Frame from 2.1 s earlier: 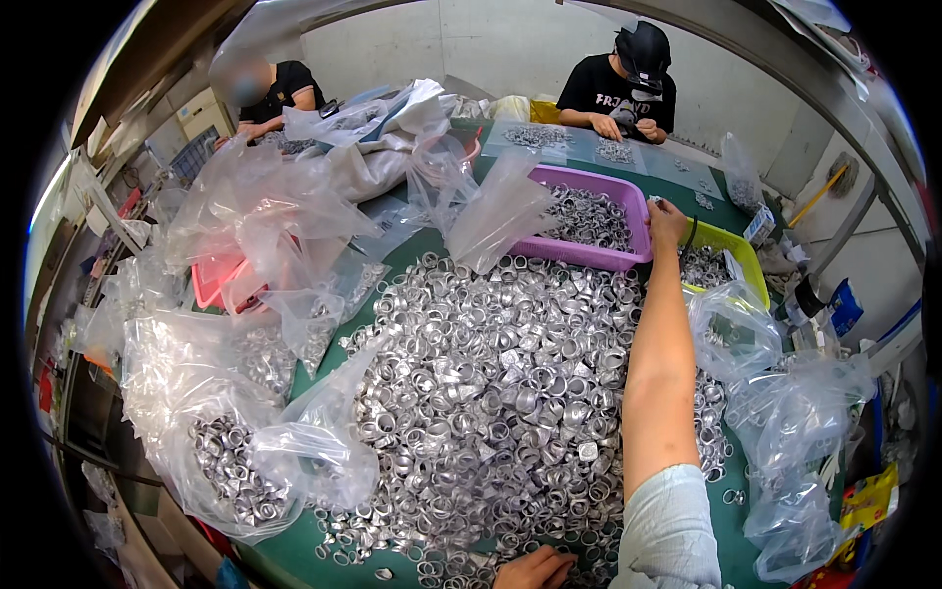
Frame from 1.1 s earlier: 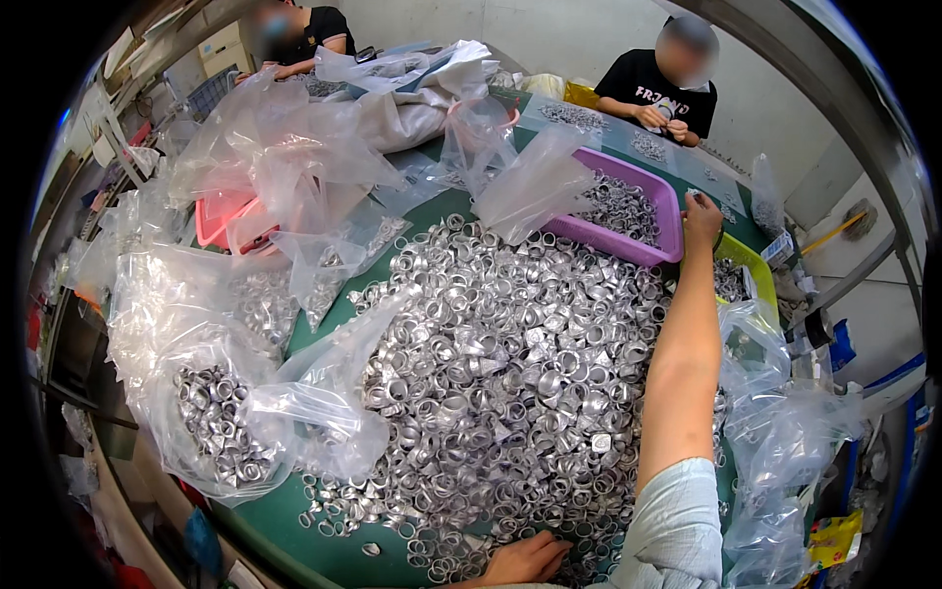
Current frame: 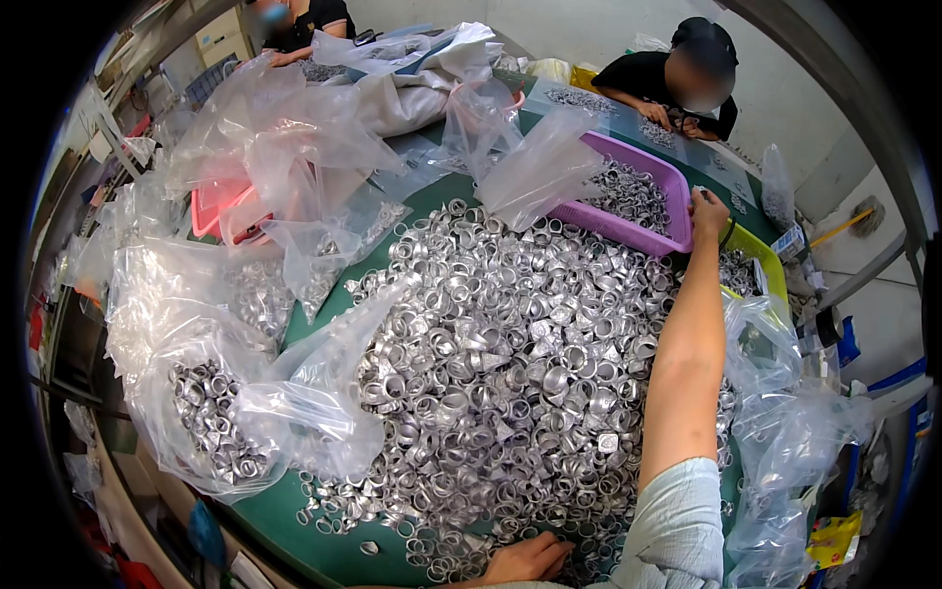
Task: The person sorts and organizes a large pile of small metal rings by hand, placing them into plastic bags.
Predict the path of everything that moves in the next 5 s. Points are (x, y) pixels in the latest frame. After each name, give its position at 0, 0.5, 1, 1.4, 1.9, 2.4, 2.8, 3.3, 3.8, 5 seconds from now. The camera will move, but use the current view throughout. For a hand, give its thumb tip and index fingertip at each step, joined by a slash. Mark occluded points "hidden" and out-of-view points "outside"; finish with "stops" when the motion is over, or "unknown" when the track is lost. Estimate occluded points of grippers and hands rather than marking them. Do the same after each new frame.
handful of silver metal rings: (699, 191) (700, 196) hidden hidden hidden hidden hidden hidden hidden outside
left hand: (562, 559)/(572, 545) (562, 558)/(573, 545) (562, 559)/(572, 546) (562, 561)/(572, 546) (567, 559)/(575, 545) (567, 559)/(574, 545) (568, 559)/(577, 543) (566, 557)/(573, 544) (567, 559)/(574, 546) outside
right hand: (693, 190)/(702, 189) (695, 190)/(696, 194) (695, 190)/(695, 200) (695, 190)/(696, 197) (697, 188)/(700, 194) (694, 189)/(701, 196) (697, 192)/(700, 201) (695, 191)/(700, 200) (695, 169)/(696, 174) outside

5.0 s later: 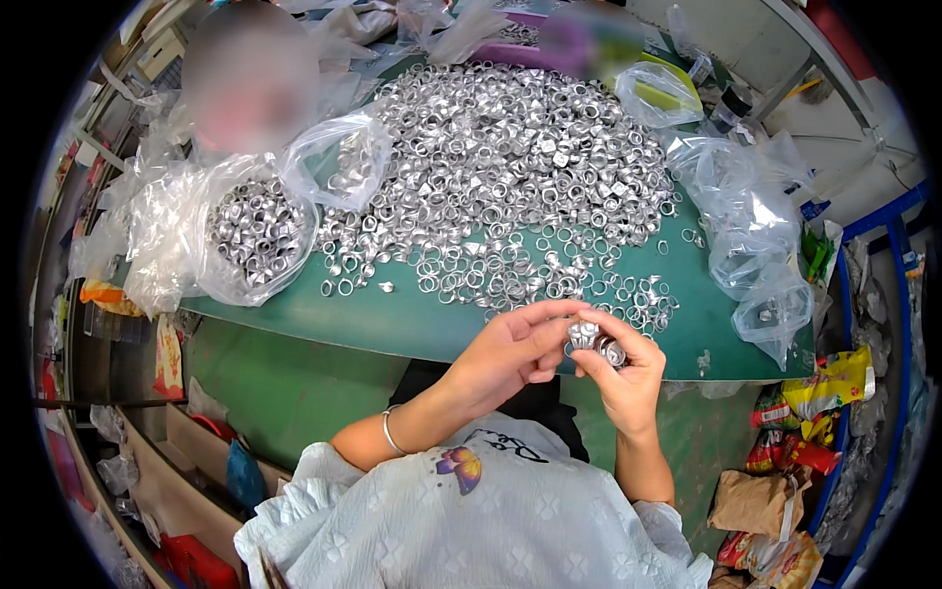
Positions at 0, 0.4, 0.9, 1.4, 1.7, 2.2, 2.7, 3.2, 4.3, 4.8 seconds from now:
handful of silver metal rings: (596, 342) (580, 332) (581, 320) (558, 304) (555, 300) (571, 335) (585, 276) (579, 305) (596, 309) (621, 302)
left hand: (559, 324)/(584, 307) (541, 317)/(565, 303) (513, 302)/(534, 315) (551, 336)/(538, 300) (549, 334)/(553, 318) (554, 345)/(562, 336) (532, 277)/(529, 267) (531, 272)/(549, 274) (531, 292)/(544, 291) (534, 268)/(536, 252)
right hand: (571, 354)/(580, 314) (561, 340)/(566, 305) (591, 304)/(580, 278) (598, 290)/(576, 266) (593, 294)/(569, 270) (588, 305)/(578, 300) (580, 277)/(582, 269) (577, 279)/(565, 293) (570, 305)/(569, 282) (635, 283)/(622, 275)

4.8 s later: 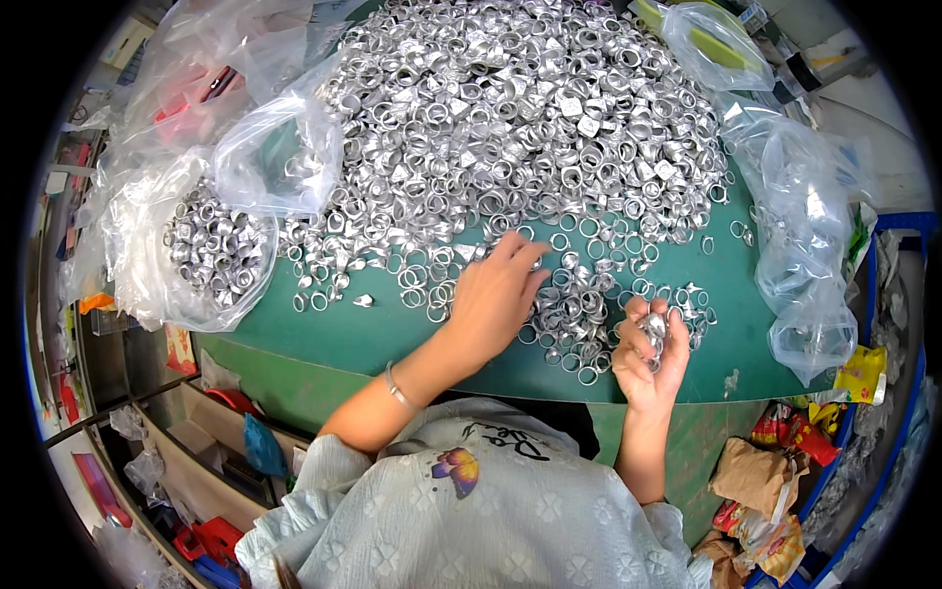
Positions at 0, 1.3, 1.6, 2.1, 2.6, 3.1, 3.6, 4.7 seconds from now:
handful of silver metal rings: (652, 333) (606, 338) (599, 354) (629, 310) (585, 327) (564, 372) (565, 372) (565, 332)
small bunch of silver signet rings: hidden (559, 314) (548, 323) (526, 320) (504, 317) (498, 343) (501, 359) (496, 339)
left hand: (546, 277)/(549, 256) (556, 312)/(574, 321) (547, 324)/(566, 325) (513, 289)/(514, 276) (548, 335)/(553, 280) (547, 372)/(561, 332) (550, 375)/(564, 332) (518, 309)/(520, 325)
right hand: (672, 308)/(658, 299) (613, 318)/(594, 316) (601, 326)/(585, 326) (618, 300)/(618, 283) (577, 298)/(563, 300) (556, 348)/(535, 350) (577, 330)/(544, 333) (537, 344)/(536, 303)

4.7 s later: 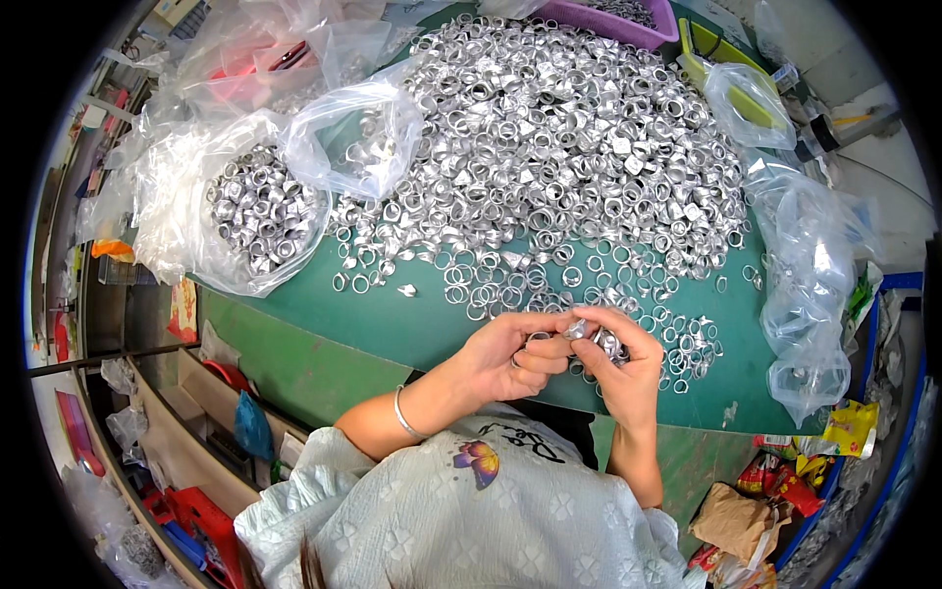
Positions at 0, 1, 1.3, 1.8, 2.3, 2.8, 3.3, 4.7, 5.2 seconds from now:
handful of silver metal rings: (599, 339) (631, 352) (602, 340) (460, 402) (461, 388) hidden hidden hidden hidden
small bunch of silver signet rings: (536, 339) (531, 350) (506, 321) hidden hidden hidden hidden hidden hidden
left hand: (558, 315)/(560, 327) (553, 326)/(563, 332) (518, 293)/(531, 294) (361, 381)/(367, 366) (198, 322)/(206, 291) unknown
right hand: (572, 347)/(578, 310) (667, 332)/(647, 323) (625, 299)/(604, 321) (442, 366)/(449, 387) (450, 352)/(438, 374) (687, 334)/(665, 344) (706, 325)/(692, 330) (701, 315)/(684, 326) (685, 324)/(672, 323)

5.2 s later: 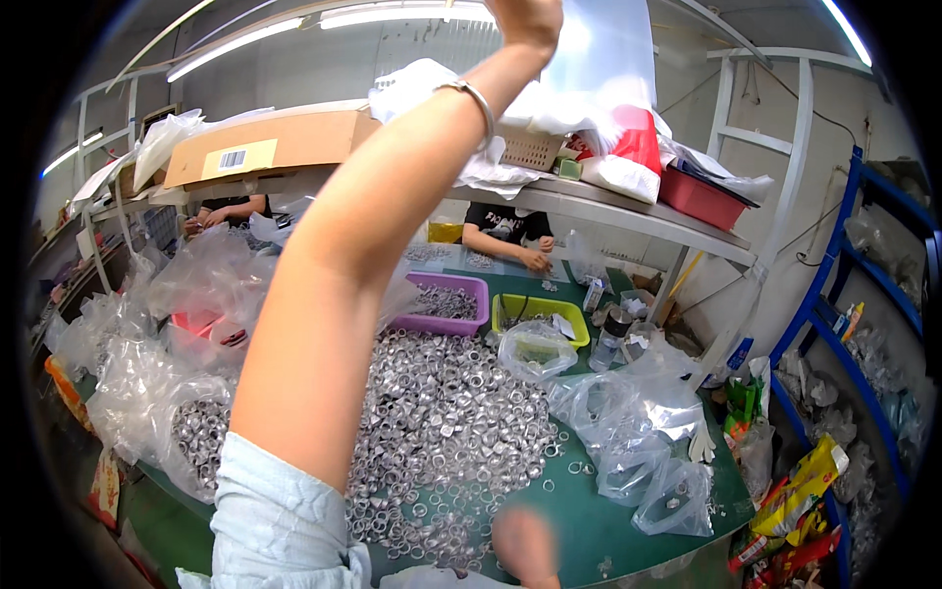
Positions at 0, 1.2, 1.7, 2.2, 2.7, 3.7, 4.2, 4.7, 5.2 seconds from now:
handful of silver metal rings: hidden hidden (509, 555) (542, 513) (566, 479) (530, 465) (512, 458) hidden hidden
clear plastic zip bag: (592, 66) (407, 523) (424, 565) (487, 538) (388, 457) (501, 443) (491, 468) (451, 458) (483, 464)
left hand: outside (366, 461)/(361, 453) (422, 496)/(417, 488) (434, 523)/(452, 527) (319, 468)/(319, 467) (479, 540)/(464, 539) (514, 588)/(510, 580) (450, 388)/(441, 402) (434, 459)/(451, 467)
right hand: (511, 516)/(504, 519) (489, 545)/(486, 544) (478, 568)/(482, 564) (563, 573)/(541, 576) (548, 475)/(546, 475) (491, 502)/(482, 497) (527, 441)/(516, 425) (502, 463)/(513, 422) (571, 423)/(557, 423)

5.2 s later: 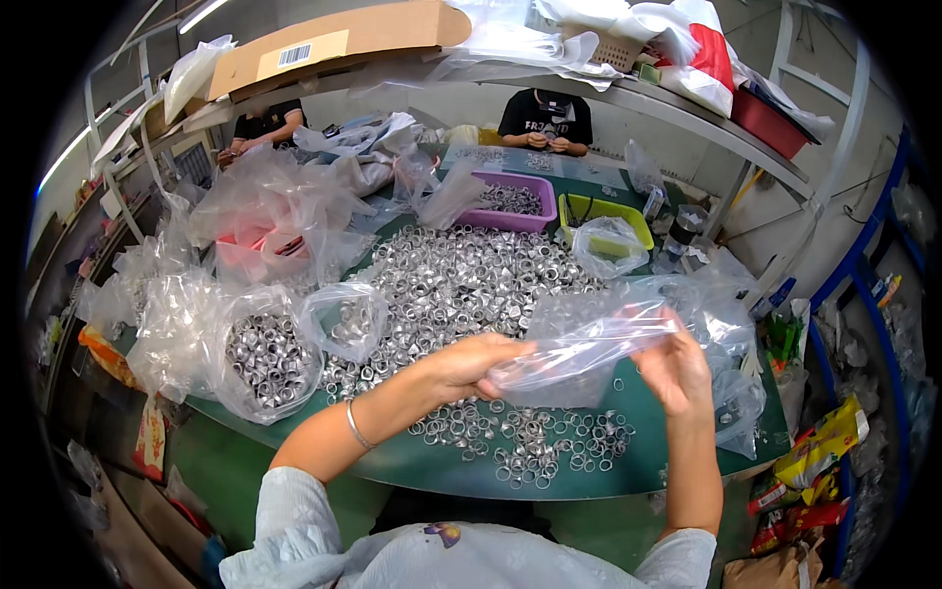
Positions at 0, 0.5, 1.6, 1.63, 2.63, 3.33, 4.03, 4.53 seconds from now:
clear plastic zip bag: (577, 350) (579, 355) (565, 314) (565, 308) (513, 257) (561, 230) (701, 408) (505, 272)
left hand: (532, 343)/(545, 353) (511, 344)/(527, 356) (555, 298)/(551, 286) (554, 290)/(551, 282) (474, 248)/(476, 237) (550, 187)/(553, 177) (709, 382)/(714, 375) (471, 249)/(470, 232)
right hand: (660, 311)/(646, 311) (634, 355)/(623, 355) (594, 275)/(581, 271) (589, 268)/(578, 263) (556, 246)/(551, 230) (596, 232)/(599, 216) (719, 443)/(731, 423) (552, 255)/(542, 236)

